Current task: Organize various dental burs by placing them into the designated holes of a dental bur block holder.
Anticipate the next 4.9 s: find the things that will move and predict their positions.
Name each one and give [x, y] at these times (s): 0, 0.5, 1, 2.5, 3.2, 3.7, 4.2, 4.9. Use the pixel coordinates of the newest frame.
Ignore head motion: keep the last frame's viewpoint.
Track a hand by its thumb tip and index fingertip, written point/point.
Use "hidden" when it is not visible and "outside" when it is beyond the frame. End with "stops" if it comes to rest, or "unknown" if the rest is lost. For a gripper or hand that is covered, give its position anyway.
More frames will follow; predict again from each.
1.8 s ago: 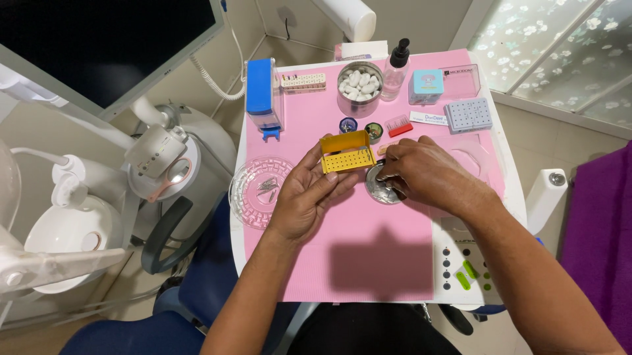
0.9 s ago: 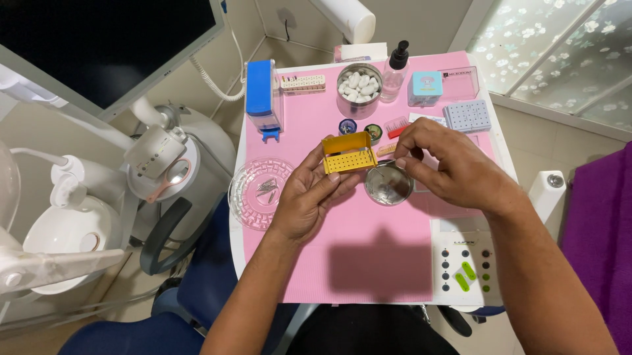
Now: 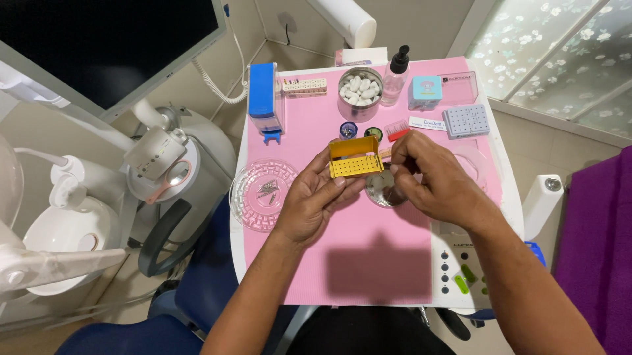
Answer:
small metal dental bur: [387, 166] [394, 163] [399, 164] [401, 152] [386, 164] [394, 157] [373, 159] [371, 160]
right hand: [397, 173]/[400, 164] [400, 164]/[399, 147] [408, 161]/[409, 138] [411, 155]/[413, 153] [394, 169]/[393, 164] [398, 162]/[395, 149] [387, 162]/[380, 156] [384, 166]/[378, 158]

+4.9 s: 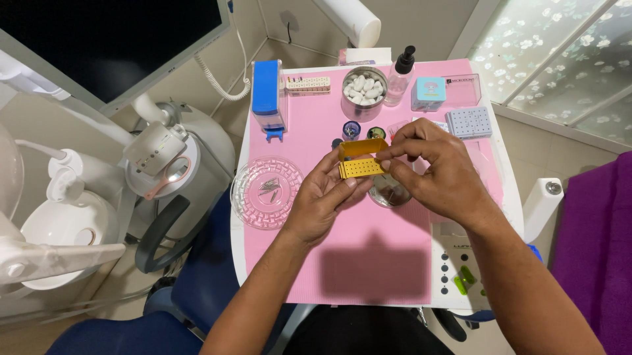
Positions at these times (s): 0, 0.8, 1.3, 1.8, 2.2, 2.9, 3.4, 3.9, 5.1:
yellow bur block holder: [362, 161] [362, 158] [358, 155] [351, 153] [351, 153] [349, 154] [351, 154] [361, 157] [358, 159]
small metal dental bur: hidden hidden hidden hidden hidden hidden [388, 183] [386, 149] [368, 153]
left hand: [354, 180]/[349, 144] [350, 175]/[349, 146] [343, 170]/[344, 142] [338, 169]/[337, 142] [338, 169]/[337, 142] [337, 171]/[336, 142] [339, 170]/[339, 142] [351, 174]/[347, 143] [352, 173]/[348, 144]
right hand: [390, 166]/[384, 158] [404, 164]/[382, 157] [407, 160]/[402, 149] [399, 189]/[386, 176] [397, 178]/[398, 171] [392, 186]/[390, 176] [397, 184]/[400, 177] [390, 159]/[390, 151] [377, 163]/[371, 150]

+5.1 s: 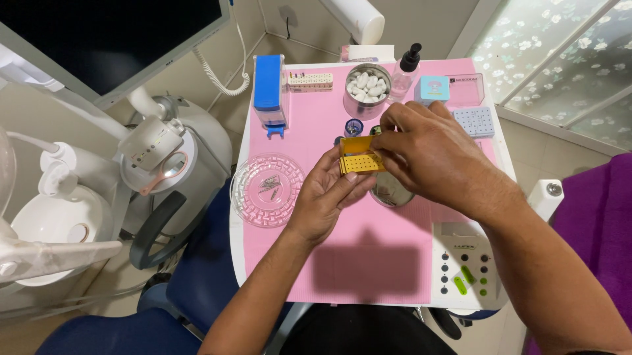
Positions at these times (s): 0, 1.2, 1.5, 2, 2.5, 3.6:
right hand: [381, 162]/[375, 149] [401, 171]/[384, 153] [402, 167]/[391, 148] [405, 167]/[394, 152] [401, 172]/[389, 157] [400, 195]/[384, 192]

